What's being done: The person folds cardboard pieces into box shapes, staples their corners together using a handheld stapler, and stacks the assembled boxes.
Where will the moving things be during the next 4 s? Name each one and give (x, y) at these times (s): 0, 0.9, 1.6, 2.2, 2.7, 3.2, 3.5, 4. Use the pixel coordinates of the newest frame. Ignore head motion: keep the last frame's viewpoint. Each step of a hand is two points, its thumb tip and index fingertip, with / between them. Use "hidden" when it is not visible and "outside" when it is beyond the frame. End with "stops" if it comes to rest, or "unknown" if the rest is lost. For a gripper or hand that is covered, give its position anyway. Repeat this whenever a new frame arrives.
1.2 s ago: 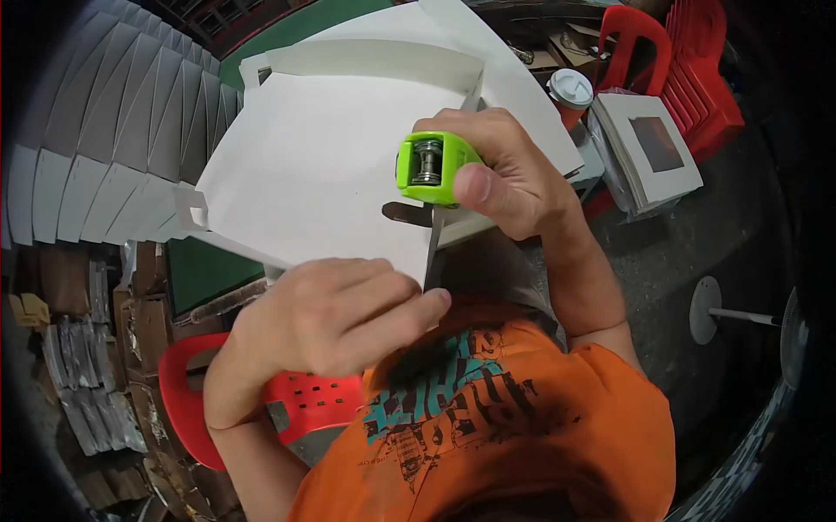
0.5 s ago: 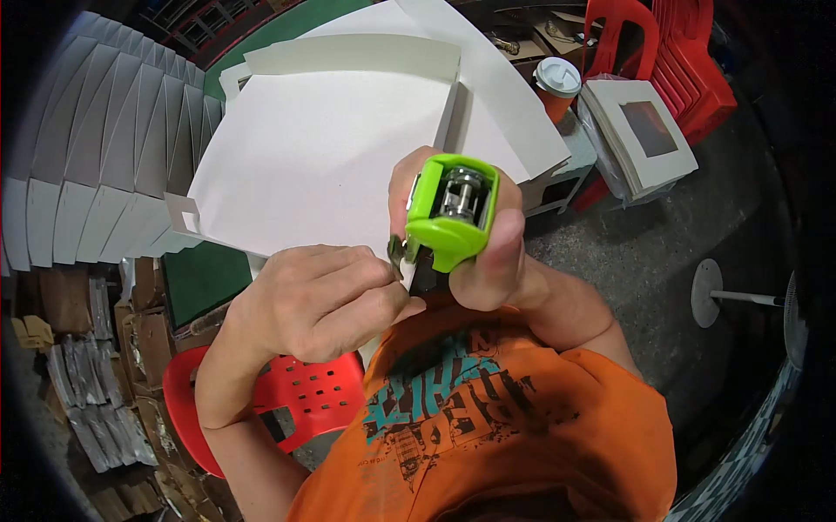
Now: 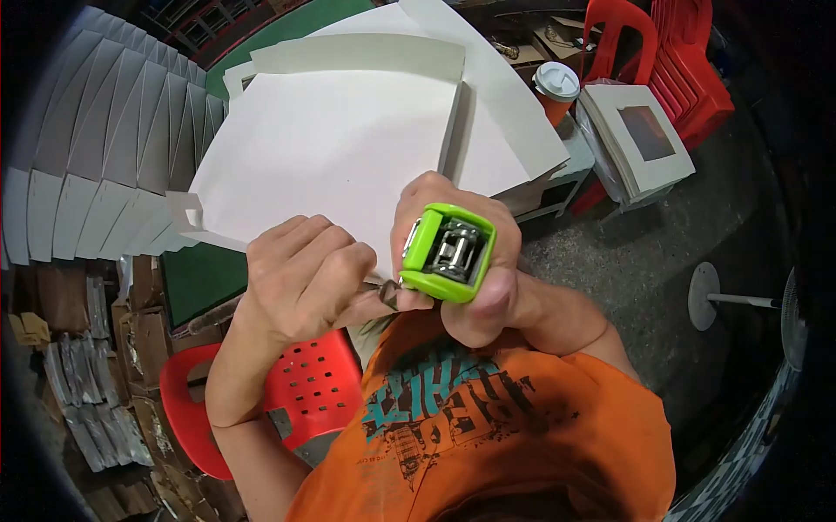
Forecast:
green handheld stapler: (447, 252) (549, 203) (495, 176) (559, 244) (554, 243) (541, 153) (520, 152) (497, 134)
white folded cardboard box: (333, 154) (335, 221) (321, 228) (312, 167) (312, 163) (303, 176) (304, 175) (303, 187)
left hand: (408, 294)/(346, 257) (358, 380)/(394, 336) (342, 361)/(364, 338) (428, 201)/(422, 208) (431, 193)/(423, 200) (426, 191)/(422, 197) (430, 202)/(427, 205) (427, 195)/(435, 188)
right hand: (500, 299)/(406, 264) (627, 252)/(491, 204) (548, 198)/(454, 183) (620, 257)/(513, 228) (607, 240)/(513, 234) (611, 197)/(497, 116) (533, 195)/(480, 121) (530, 146)/(462, 118)

